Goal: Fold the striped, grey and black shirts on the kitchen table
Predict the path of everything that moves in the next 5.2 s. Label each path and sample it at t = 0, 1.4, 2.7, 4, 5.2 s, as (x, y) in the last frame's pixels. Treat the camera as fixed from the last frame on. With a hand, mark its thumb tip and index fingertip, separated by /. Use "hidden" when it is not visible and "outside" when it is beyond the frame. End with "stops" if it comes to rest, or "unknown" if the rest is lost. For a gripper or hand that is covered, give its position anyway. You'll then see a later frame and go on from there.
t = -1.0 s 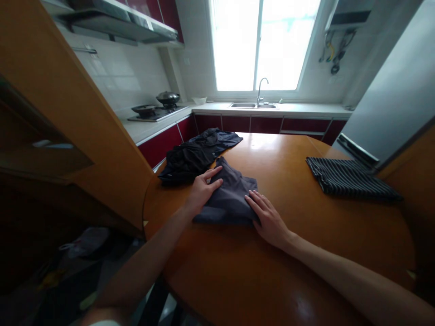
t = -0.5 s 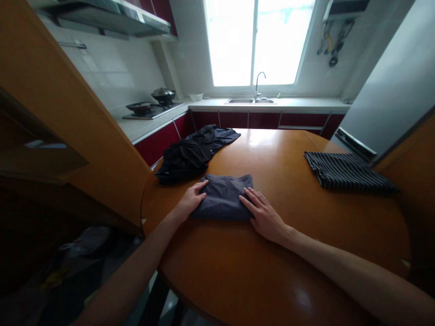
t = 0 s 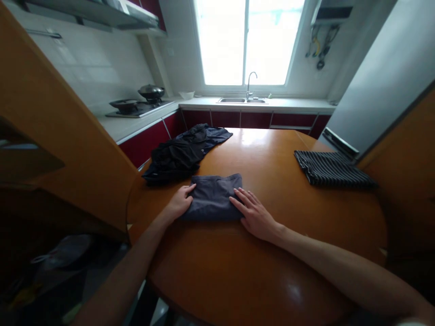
grey shirt: (212, 197) (220, 198) (224, 214) (261, 211) (263, 217)
left hand: (194, 197)/(199, 184) (215, 183)/(216, 174) (189, 183)/(191, 182) (230, 186)/(231, 187) (257, 202)/(258, 188)
right hand: (248, 218)/(231, 199) (237, 181)/(232, 180) (255, 195)/(251, 196) (288, 218)/(289, 219) (277, 190)/(280, 193)

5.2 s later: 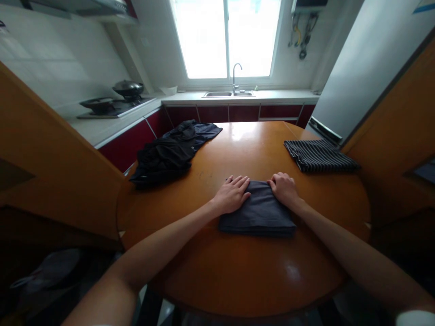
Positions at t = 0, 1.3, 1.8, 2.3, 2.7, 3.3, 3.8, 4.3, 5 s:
grey shirt: (258, 208) (254, 199) (255, 200) (254, 211) (248, 208) (254, 207) (257, 199) (271, 199) (325, 149)
left hand: (251, 195)/(252, 181) (273, 237)/(286, 221) (275, 233)/(286, 230) (253, 195)/(256, 185) (245, 189)/(250, 181) (243, 180)/(245, 175) (272, 227)/(280, 210) (263, 200)/(269, 190) (290, 157)/(299, 157)
right hand: (269, 181)/(272, 184) (266, 181)/(262, 178) (268, 180)/(264, 176) (253, 195)/(252, 180) (251, 214)/(248, 194) (283, 213)/(276, 199) (280, 200)/(281, 201) (279, 188)/(280, 183) (332, 117)/(339, 122)

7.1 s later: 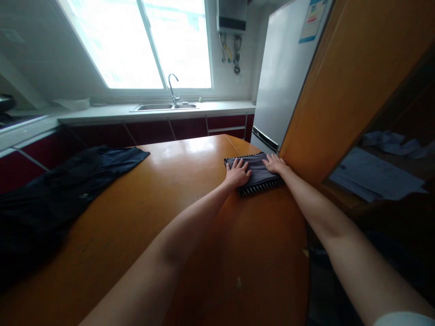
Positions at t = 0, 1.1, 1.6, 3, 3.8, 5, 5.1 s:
black polo shirt: (34, 206) (34, 206) (34, 206) (26, 236) (35, 228) (6, 239) (6, 239)
left hand: (252, 171)/(250, 164) (169, 218)/(172, 204) (146, 245)/(153, 225) (97, 243)/(110, 231) (63, 235)/(62, 225) (125, 244)/(126, 223) (120, 244)/(128, 229)
right hand: (263, 159)/(267, 154) (189, 215)/(191, 202) (146, 249)/(150, 227) (161, 237)/(164, 221) stops

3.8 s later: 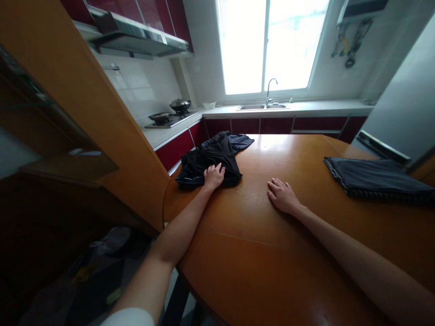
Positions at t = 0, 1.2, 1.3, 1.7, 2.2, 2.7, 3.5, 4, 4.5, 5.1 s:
black polo shirt: (211, 161) (214, 160) (214, 160) (215, 162) (216, 160) (262, 156) (271, 164) (272, 165) stops
left hand: (223, 168)/(220, 164) (249, 185)/(249, 174) (248, 183)/(251, 178) (205, 168)/(202, 164) (198, 160)/(195, 158) (295, 172)/(302, 169) (247, 177)/(246, 176) (250, 176)/(251, 176) (255, 174)/(252, 180) (256, 186)/(258, 180)

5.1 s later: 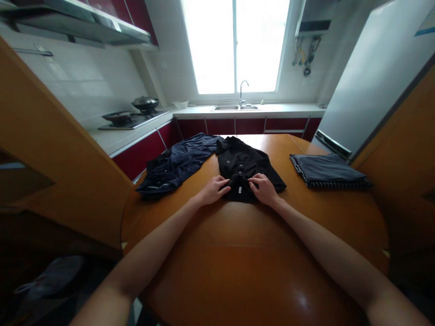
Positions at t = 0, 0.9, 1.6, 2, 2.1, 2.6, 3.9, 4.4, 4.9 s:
left hand: (229, 189)/(231, 182) (234, 186)/(236, 181) (229, 186)/(232, 179) (238, 179)/(240, 176) (239, 178)/(240, 179) (212, 161)/(215, 161) (215, 170)/(217, 168) (205, 168)/(208, 164) (217, 173)/(215, 172)
right hand: (251, 183)/(247, 182) (242, 198)/(237, 178) (260, 172)/(259, 172) (263, 170)/(264, 171) (263, 171)/(264, 171) (255, 175)/(254, 175) (262, 178)/(265, 178) (298, 164)/(296, 164) (266, 172)/(263, 173)

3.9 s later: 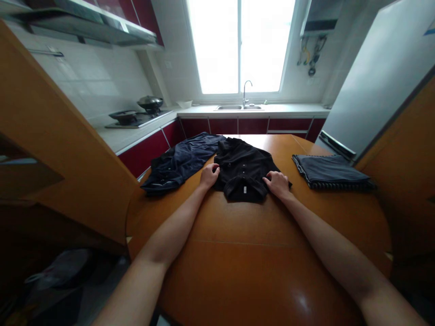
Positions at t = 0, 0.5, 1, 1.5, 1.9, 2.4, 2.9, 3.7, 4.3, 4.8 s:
left hand: (217, 169)/(219, 167) (207, 167)/(210, 163) (219, 172)/(217, 171) (221, 167)/(226, 163) (202, 167)/(202, 168) (204, 163)/(202, 164) (208, 168)/(214, 166) (231, 179)/(233, 179) (230, 183)/(230, 181) (231, 183)/(232, 180)
right hand: (264, 178)/(266, 178) (300, 165)/(298, 164) (268, 172)/(264, 172) (260, 181)/(257, 183) stops

